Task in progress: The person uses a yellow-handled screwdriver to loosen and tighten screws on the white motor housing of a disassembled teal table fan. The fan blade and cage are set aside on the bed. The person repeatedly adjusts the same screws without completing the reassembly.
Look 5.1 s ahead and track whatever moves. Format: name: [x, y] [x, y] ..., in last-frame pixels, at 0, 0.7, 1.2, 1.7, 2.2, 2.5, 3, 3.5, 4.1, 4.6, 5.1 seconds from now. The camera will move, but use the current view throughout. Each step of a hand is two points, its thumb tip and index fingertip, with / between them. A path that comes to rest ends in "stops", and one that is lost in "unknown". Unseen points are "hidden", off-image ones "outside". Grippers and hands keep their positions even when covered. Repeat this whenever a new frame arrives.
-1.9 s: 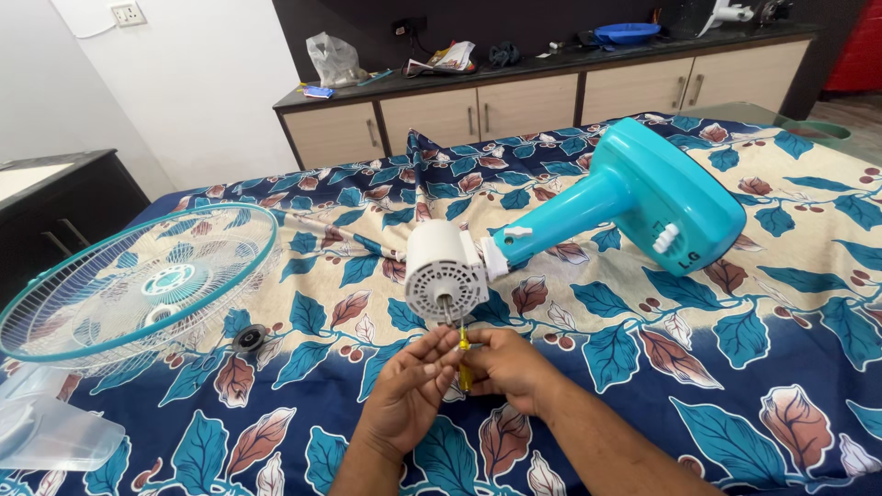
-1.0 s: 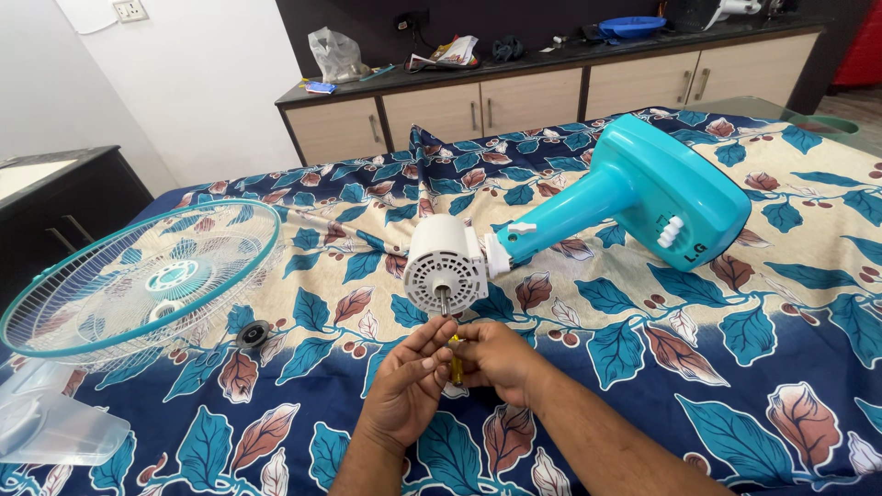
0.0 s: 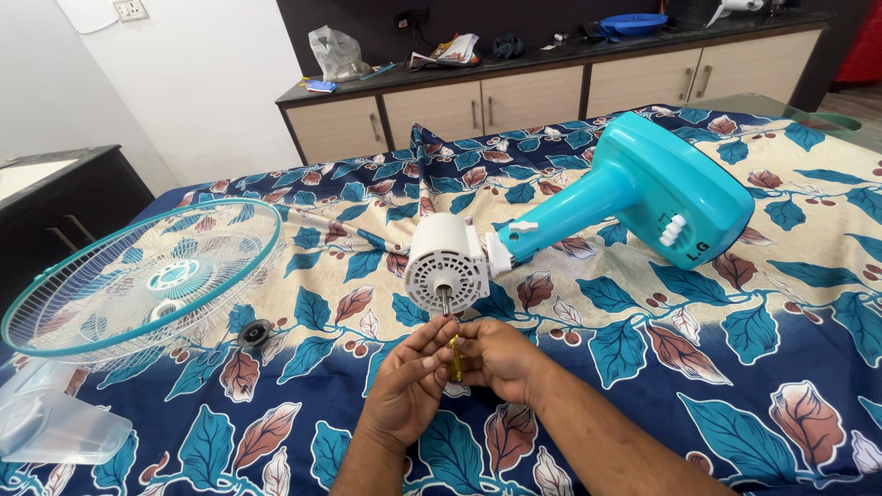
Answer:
left hand: [430, 358]/[443, 320] [422, 354]/[444, 322] [430, 352]/[439, 334] [453, 378]/[435, 349] [456, 387]/[438, 359] stops
right hand: [453, 336]/[440, 340] [448, 333]/[440, 335] [441, 338]/[438, 337] [438, 337]/[440, 339] [445, 345]/[438, 342] [449, 351]/[446, 348] [445, 354]/[435, 356] [448, 355]/[436, 355] [441, 353]/[444, 349] [443, 348]/[453, 338] [448, 345]/[450, 341]

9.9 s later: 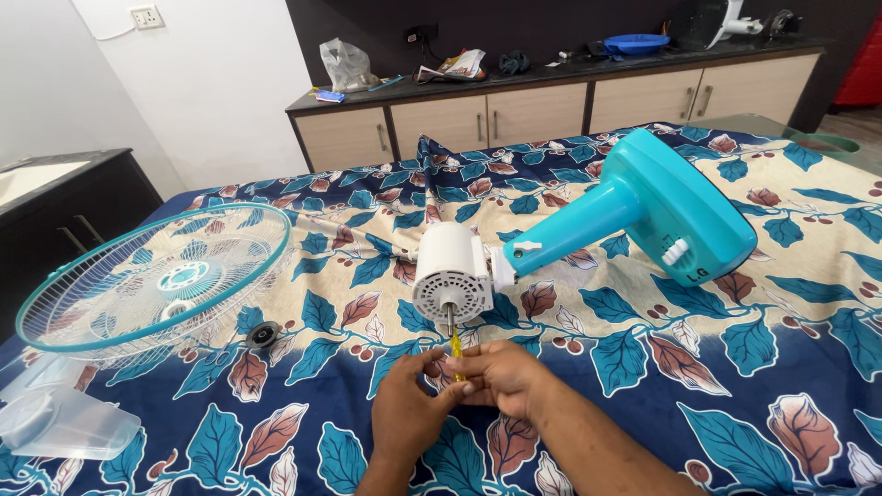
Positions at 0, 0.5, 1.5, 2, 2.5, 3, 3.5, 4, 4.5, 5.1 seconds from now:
yellow-handled screwdriver: [456, 353] [458, 349] [469, 357] [539, 312] [536, 316] [534, 318] [534, 318] [534, 317] [533, 318] [512, 331]
left hand: [469, 389]/[442, 349] [468, 387]/[444, 349] [476, 399]/[444, 345] [461, 374]/[455, 368] [463, 319]/[447, 325] [459, 313]/[447, 326] [464, 315]/[447, 324] [460, 315]/[447, 326] [460, 317]/[447, 328] [395, 348]/[387, 349]
right hand: [451, 359]/[447, 361] [444, 358]/[446, 365] [468, 366]/[459, 368] [535, 325]/[543, 315] [531, 329]/[545, 325] [529, 330]/[546, 328] [529, 330]/[545, 329] [529, 330]/[546, 328] [528, 331]/[545, 329] [506, 338]/[523, 331]

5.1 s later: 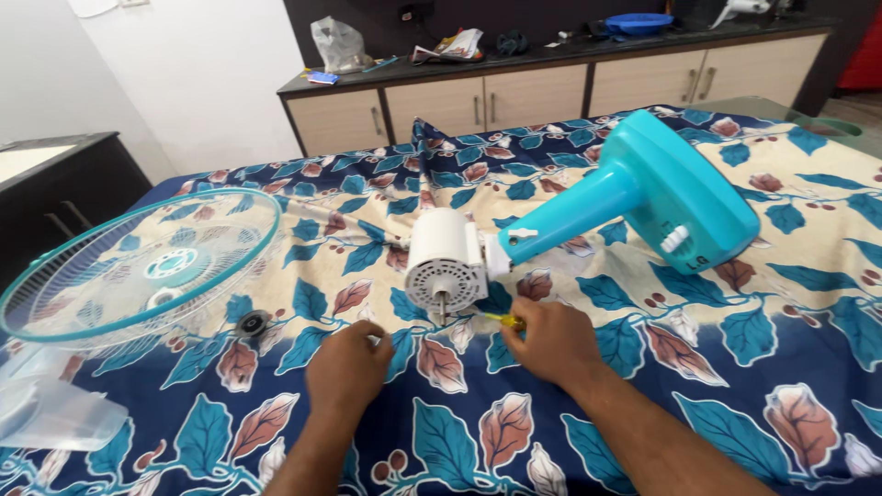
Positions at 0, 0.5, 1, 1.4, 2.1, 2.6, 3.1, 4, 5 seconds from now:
yellow-handled screwdriver: [507, 321] [324, 388] [326, 404] [367, 374] [540, 283] [555, 279] [544, 278] [463, 366] [468, 362]
small dark screw: [376, 339] [200, 413] [201, 413] [211, 409] [229, 402] stops
left hand: [388, 339]/[381, 339] [225, 402]/[216, 401] [232, 401]/[218, 397] [232, 400]/[182, 386] [429, 305]/[454, 316] [467, 309]/[479, 318] [464, 340]/[465, 343] [465, 398]/[454, 352] [487, 413]/[457, 357]
right hand: [501, 328]/[518, 321] [337, 415]/[346, 387] [332, 417]/[346, 401] [372, 395]/[385, 383] [520, 300]/[537, 310] [526, 293]/[542, 309] [545, 291]/[529, 296] [465, 356]/[450, 366] [468, 342]/[465, 362]

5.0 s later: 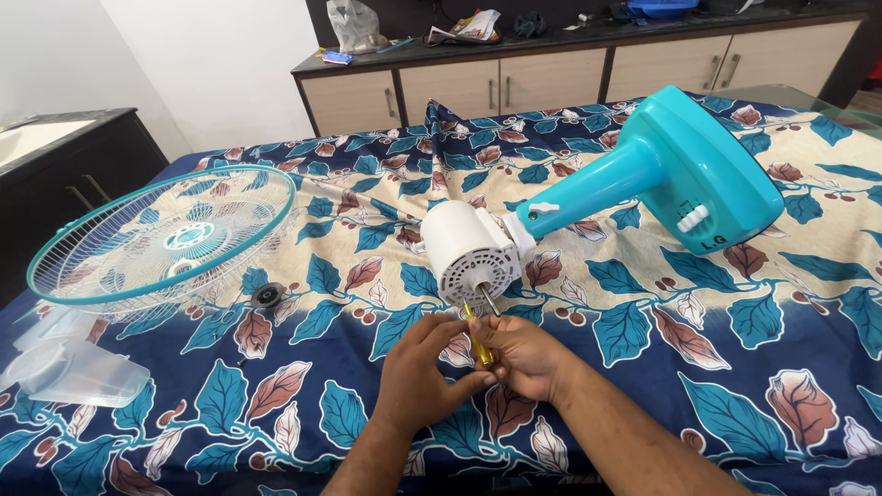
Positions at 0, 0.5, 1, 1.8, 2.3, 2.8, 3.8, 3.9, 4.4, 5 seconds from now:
left hand: [493, 382]/[465, 327] [493, 379]/[465, 330] [486, 372]/[461, 325] [473, 306]/[469, 325] [474, 313]/[480, 320] [479, 314]/[481, 325] [464, 314]/[479, 323] stops
right hand: [475, 315]/[472, 335] [471, 324]/[457, 339] [483, 322]/[464, 338] [463, 341]/[477, 335] [486, 327]/[486, 332] [475, 340]/[484, 324] [477, 351]/[478, 336] [474, 345]/[484, 330] [483, 341]/[483, 333] [479, 353]/[477, 336]

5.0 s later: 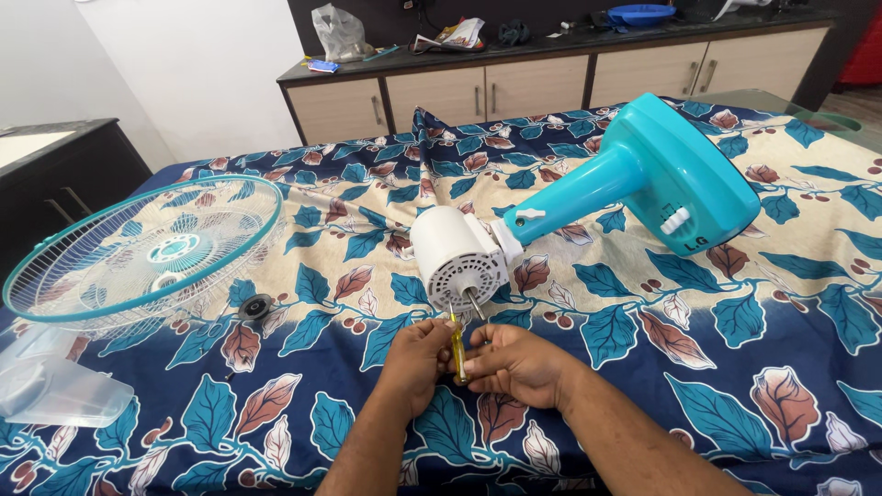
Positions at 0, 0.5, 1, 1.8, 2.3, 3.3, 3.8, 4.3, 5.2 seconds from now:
yellow-handled screwdriver: [458, 344] [465, 345] [463, 346] [461, 342] [458, 347] [574, 282] [551, 287] stops
left hand: [449, 322]/[456, 332] [456, 322]/[462, 327] [460, 327]/[466, 325] [454, 322]/[457, 317] [451, 326]/[460, 326] [445, 299]/[452, 304] [450, 297]/[453, 303] [450, 298]/[456, 301] [446, 294]/[447, 306]
right hand: [467, 362]/[466, 345] [466, 354]/[469, 345] [470, 343]/[467, 342] [465, 352]/[463, 329] [465, 363]/[457, 339] [562, 291]/[561, 289] [548, 303]/[552, 298] stops

